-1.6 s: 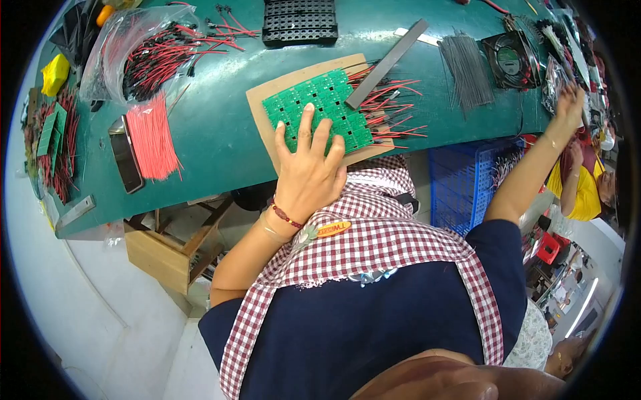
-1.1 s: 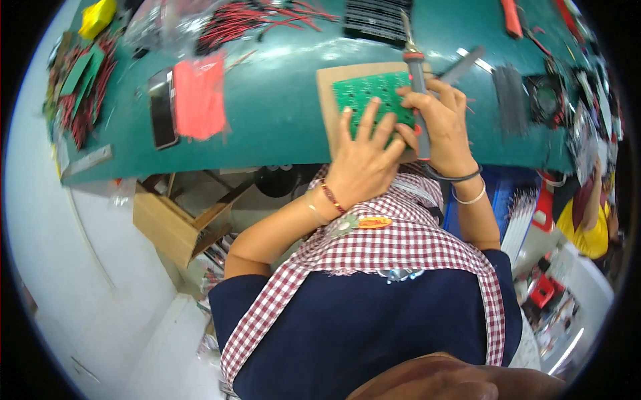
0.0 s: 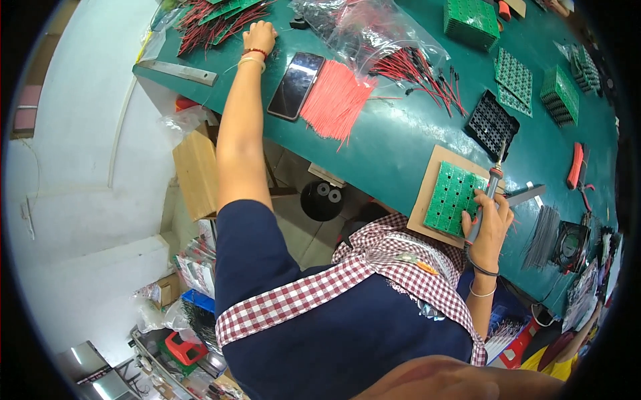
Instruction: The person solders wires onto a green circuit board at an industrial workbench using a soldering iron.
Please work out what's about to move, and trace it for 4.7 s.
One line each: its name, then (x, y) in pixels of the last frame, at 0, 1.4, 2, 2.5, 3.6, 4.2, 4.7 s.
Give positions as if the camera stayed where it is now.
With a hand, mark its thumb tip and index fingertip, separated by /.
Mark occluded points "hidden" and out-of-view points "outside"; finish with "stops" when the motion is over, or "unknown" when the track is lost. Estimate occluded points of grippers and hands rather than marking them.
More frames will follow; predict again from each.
red and gray soldering iron: (489, 192) (481, 215) (459, 229) (454, 233) (455, 241) (451, 242) (454, 247)
thin silver solder wire: hidden (409, 165) (414, 166) (417, 168) (420, 176) (422, 180) (421, 184)
left hand: (275, 32)/(271, 29) (413, 164)/(410, 165) (416, 168)/(413, 166) (419, 169)/(417, 169) (422, 177)/(419, 176) (421, 182)/(420, 180) (420, 186)/(420, 185)
right hand: (469, 215)/(478, 197) (463, 230)/(476, 213) (454, 238)/(467, 221) (447, 246)/(460, 230) (450, 252)/(464, 237) (443, 254)/(457, 237) (447, 260)/(464, 243)

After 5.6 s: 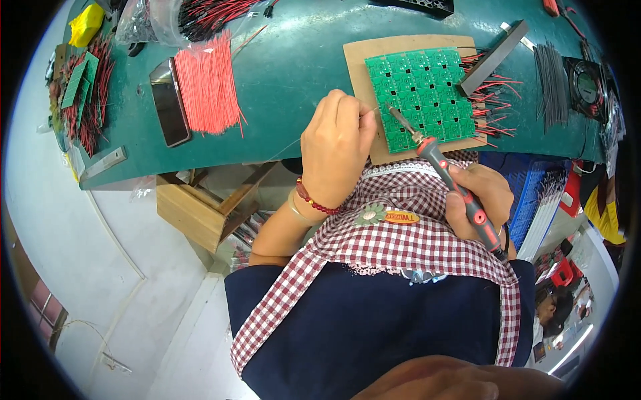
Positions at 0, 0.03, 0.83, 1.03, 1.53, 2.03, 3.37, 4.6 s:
red and gray soldering iron: (443, 170) (441, 170) (437, 178) (436, 180) (440, 176) (459, 174) (440, 190) (444, 199)
thin silver solder wire: (364, 114) (364, 114) (368, 115) (367, 117) (364, 115) (352, 117) (369, 135) hidden
left hand: (362, 113)/(357, 113) (362, 113)/(358, 113) (368, 116)/(366, 115) (367, 117)/(364, 116) (362, 115)/(360, 113) (354, 122)/(356, 112) (372, 131)/(366, 132) unknown
right hand: (449, 190)/(455, 167) (447, 191)/(452, 168) (437, 197)/(443, 173) (439, 197)/(446, 176) (443, 194)/(451, 174) (463, 198)/(475, 176) (443, 207)/(450, 190) (447, 215)/(454, 200)

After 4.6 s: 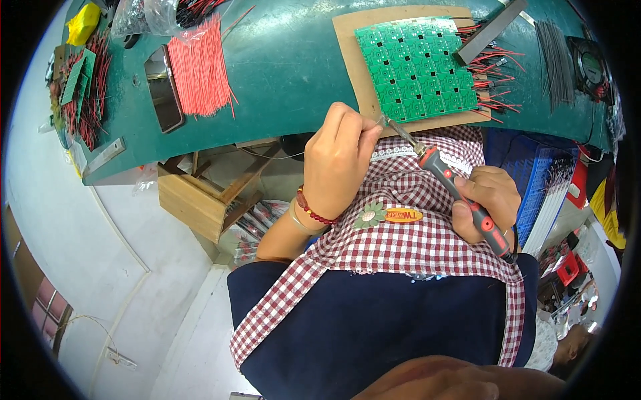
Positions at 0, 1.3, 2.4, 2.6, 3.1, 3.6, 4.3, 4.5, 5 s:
red and gray soldering iron: (449, 181) (461, 184) (463, 175) (462, 177) (471, 178) (458, 151) (448, 164) (446, 168) (457, 143)
thin silver solder wire: hidden (356, 134) (388, 117) (392, 120) (391, 121) (378, 95) (389, 95) (390, 99) (385, 74)
right hand: (452, 199)/(459, 182) (462, 202)/(470, 187) (465, 193)/(479, 183) (466, 200)/(474, 186) (470, 199)/(487, 189) (457, 168)/(472, 155) (447, 182)/(457, 169) (445, 186)/(455, 173) (457, 159)/(469, 143)

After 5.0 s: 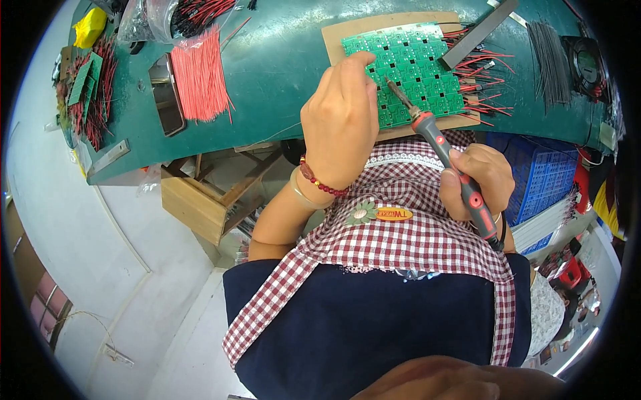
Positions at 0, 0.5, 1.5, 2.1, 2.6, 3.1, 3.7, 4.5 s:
red and gray soldering iron: (444, 153) (439, 148) (478, 113) (435, 106) (472, 107) (441, 127) (435, 144) (439, 130)
thin silver solder wire: (374, 85) (374, 83) (357, 107) (400, 138) (322, 97) (334, 98) (349, 105) (350, 91)
left hand: (367, 83)/(368, 60) (366, 78)/(368, 58) (368, 105)/(365, 95) (413, 146)/(399, 115) (323, 97)/(319, 101) (332, 97)/(328, 105) (344, 106)/(339, 111) (343, 97)/(337, 103)
right hand: (445, 168)/(455, 152) (439, 162)/(448, 148) (457, 164)/(473, 140) (419, 152)/(424, 143) (469, 137)/(473, 109) (445, 146)/(443, 119) (438, 164)/(433, 138) (445, 150)/(436, 123)

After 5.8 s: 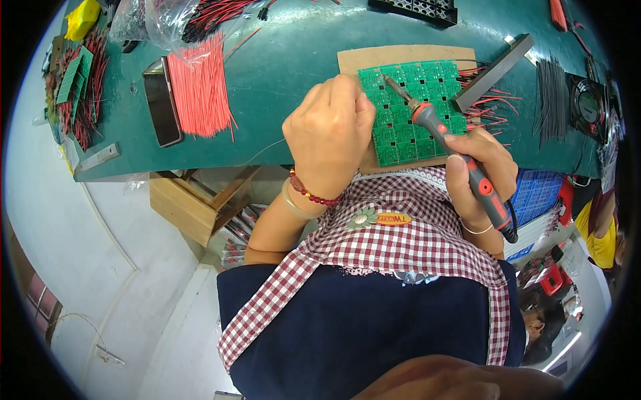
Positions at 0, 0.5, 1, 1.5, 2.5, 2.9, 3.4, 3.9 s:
red and gray soldering iron: (448, 140) (437, 168) (453, 166) (463, 151) (467, 164) (456, 170) (454, 180) (450, 183)
thin silver solder wire: (362, 93) (369, 106) (375, 104) (397, 92) (401, 93) (403, 94) (391, 108) (396, 108)
left hand: (356, 97)/(352, 99) (361, 107)/(356, 116) (364, 105)/(361, 113) (389, 93)/(384, 99) (395, 94)/(387, 98) (398, 97)/(393, 101) (384, 114)/(379, 111) (388, 110)/(388, 111)
right hand: (449, 155)/(452, 138) (435, 183)/(438, 167) (457, 183)/(463, 164) (469, 167)/(471, 150) (465, 178)/(472, 163) (454, 182)/(459, 168) (453, 193)/(459, 179) (448, 197)/(452, 185)

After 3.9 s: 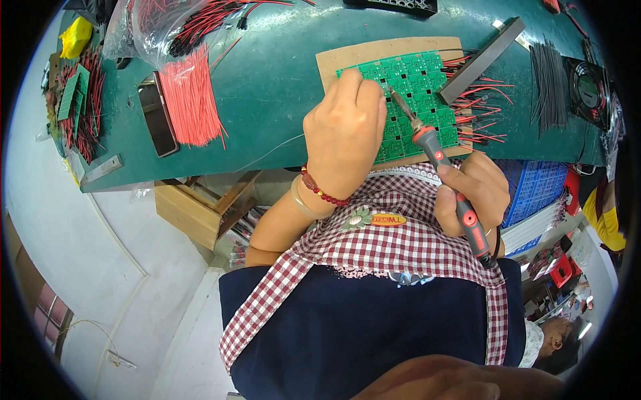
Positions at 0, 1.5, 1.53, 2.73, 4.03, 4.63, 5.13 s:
red and gray soldering iron: (443, 167) (464, 174) (462, 174) (450, 187) (460, 184) (453, 189) (449, 197)
thin silver solder wire: (383, 96) (382, 114) (384, 114) (389, 117) (355, 155) (359, 153) (371, 148)
left hand: (375, 99)/(374, 99) (375, 117)/(378, 104) (378, 118)/(380, 104) (384, 117)/(381, 103) (357, 151)/(351, 156) (362, 149)/(355, 154) (367, 149)/(364, 155)
right hand: (442, 182)/(443, 169) (467, 191)/(472, 177) (465, 191)/(469, 177) (452, 206)/(452, 192) (460, 200)/(462, 182) (453, 204)/(455, 191) (449, 214)/(446, 202)

